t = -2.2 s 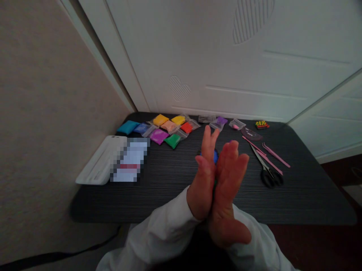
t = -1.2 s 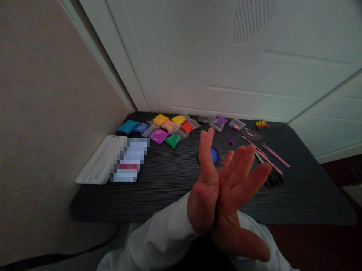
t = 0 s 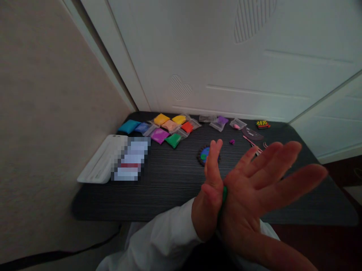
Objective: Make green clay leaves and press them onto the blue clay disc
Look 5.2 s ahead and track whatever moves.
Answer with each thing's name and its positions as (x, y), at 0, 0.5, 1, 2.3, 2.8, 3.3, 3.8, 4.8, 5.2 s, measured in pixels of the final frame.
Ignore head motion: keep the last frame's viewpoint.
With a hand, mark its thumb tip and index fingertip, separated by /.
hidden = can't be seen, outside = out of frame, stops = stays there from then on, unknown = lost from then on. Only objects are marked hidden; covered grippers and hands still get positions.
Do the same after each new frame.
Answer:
green clay lump: (224, 198) (203, 183) (194, 177) (208, 183) (207, 183) (196, 178) (203, 179) (208, 181) (212, 183)
small green clay piece: hidden hidden hidden hidden hidden (260, 190) (218, 183) (221, 186) (223, 187)

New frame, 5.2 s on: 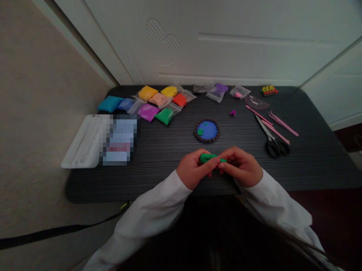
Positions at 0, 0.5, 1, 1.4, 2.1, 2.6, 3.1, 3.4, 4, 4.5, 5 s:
green clay lump: (209, 158) (206, 160) (202, 155) (199, 152) (192, 152) (194, 152) (190, 149) (191, 149) (188, 154) (178, 146) (182, 139)
small green clay piece: (222, 160) (242, 168) (236, 158) (243, 156) (230, 150) (238, 148) (246, 145) (240, 149) (233, 145) (229, 145) (226, 148)
left hand: (220, 160)/(214, 165) (215, 162)/(212, 167) (212, 156)/(214, 153) (208, 154)/(207, 152) (204, 149)/(201, 152) (207, 149)/(205, 153) (203, 147)/(202, 147) (192, 141)/(197, 150) (193, 142)/(194, 151) (173, 143)/(182, 136) (178, 139)/(182, 133)
right hand: (220, 167)/(220, 161) (245, 165)/(243, 162) (238, 159)/(233, 156) (246, 153)/(248, 158) (225, 152)/(219, 145) (232, 143)/(227, 153) (241, 145)/(239, 141) (245, 146)/(233, 153) (231, 148)/(227, 139) (228, 151)/(225, 137) (222, 153)/(228, 158)

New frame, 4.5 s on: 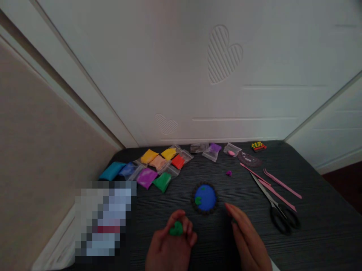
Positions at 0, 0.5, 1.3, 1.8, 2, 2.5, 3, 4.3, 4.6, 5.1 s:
green clay lump: (176, 229) (181, 217) (182, 219) (182, 221) (182, 222) (185, 224) (186, 230) (175, 222) stops
small green clay piece: (234, 221) (230, 224) (225, 229) (228, 233) (231, 243) (228, 224) (228, 223) (214, 240) (211, 241) (211, 248)
left hand: (172, 224)/(182, 214) (177, 218)/(181, 210) (177, 219)/(182, 211) (180, 222)/(178, 214) (180, 223)/(179, 214) (185, 226)/(180, 215) (190, 227)/(186, 219) (174, 220)/(171, 215) stops
right hand: (233, 228)/(227, 209) (226, 236)/(234, 241) (227, 236)/(219, 226) (228, 238)/(220, 235) (225, 244)/(228, 253) (228, 231)/(221, 215) (231, 230)/(221, 219) (215, 245)/(210, 235) (217, 247)/(209, 234) (221, 266)/(209, 240)

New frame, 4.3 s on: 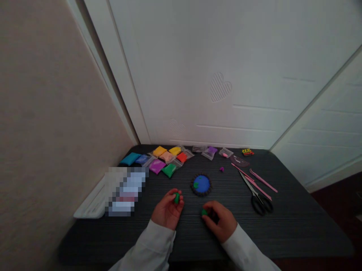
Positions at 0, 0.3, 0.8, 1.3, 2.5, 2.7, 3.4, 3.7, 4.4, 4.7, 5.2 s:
small green clay piece: (205, 213) (203, 213) (202, 216) (209, 217) hidden hidden hidden hidden (214, 215) stops
left hand: (176, 197)/(175, 191) (176, 198)/(176, 191) (176, 198)/(175, 191) (179, 196)/(178, 191) (180, 196)/(179, 192) (180, 196)/(178, 191) (179, 195)/(182, 190) (181, 196)/(184, 192) (181, 198)/(182, 193) stops
right hand: (206, 218)/(203, 211) (207, 219)/(201, 210) (209, 230)/(202, 214) (212, 224)/(209, 217) (204, 258)/(198, 221) (209, 256)/(204, 216) (208, 264)/(204, 221) (212, 252)/(209, 215) (214, 231)/(214, 203) (221, 203)/(221, 198) (201, 206)/(203, 210)

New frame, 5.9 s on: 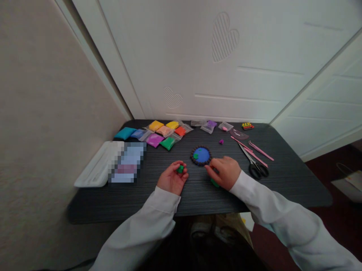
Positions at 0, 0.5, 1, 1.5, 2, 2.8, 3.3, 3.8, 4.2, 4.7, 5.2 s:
green clay lump: (180, 170) (181, 169) (181, 169) (181, 169) (182, 167) (182, 171) (192, 179) (192, 181) (191, 180) (190, 180) (188, 179)
small green clay piece: (215, 183) hidden hidden hidden (219, 180) (220, 181) (207, 182) (206, 183) (203, 186) (209, 184) (210, 181)
left hand: (180, 166)/(181, 163) (180, 166)/(181, 163) (181, 166)/(181, 163) (181, 167)/(182, 163) (180, 165)/(185, 160) (182, 169)/(182, 167) (204, 179)/(204, 174) (205, 181)/(201, 180) (201, 179)/(199, 178) (194, 168)/(194, 171) (194, 167)/(193, 167)
right hand: (206, 171)/(212, 171) (220, 176)/(223, 174) (217, 168)/(222, 173) (215, 170)/(220, 174) (215, 169)/(220, 174) (225, 181)/(226, 174) (206, 186)/(203, 179) (206, 186)/(203, 181) (203, 196)/(202, 193) (211, 183)/(206, 184) (211, 183)/(205, 179)

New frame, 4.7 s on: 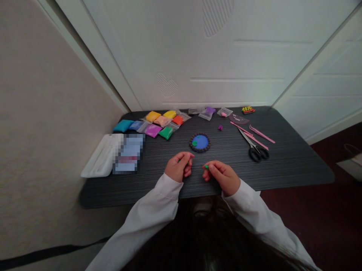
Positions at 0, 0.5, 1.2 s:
left hand: (191, 154)/(192, 157) (191, 153)/(191, 153) (191, 169)/(190, 156)

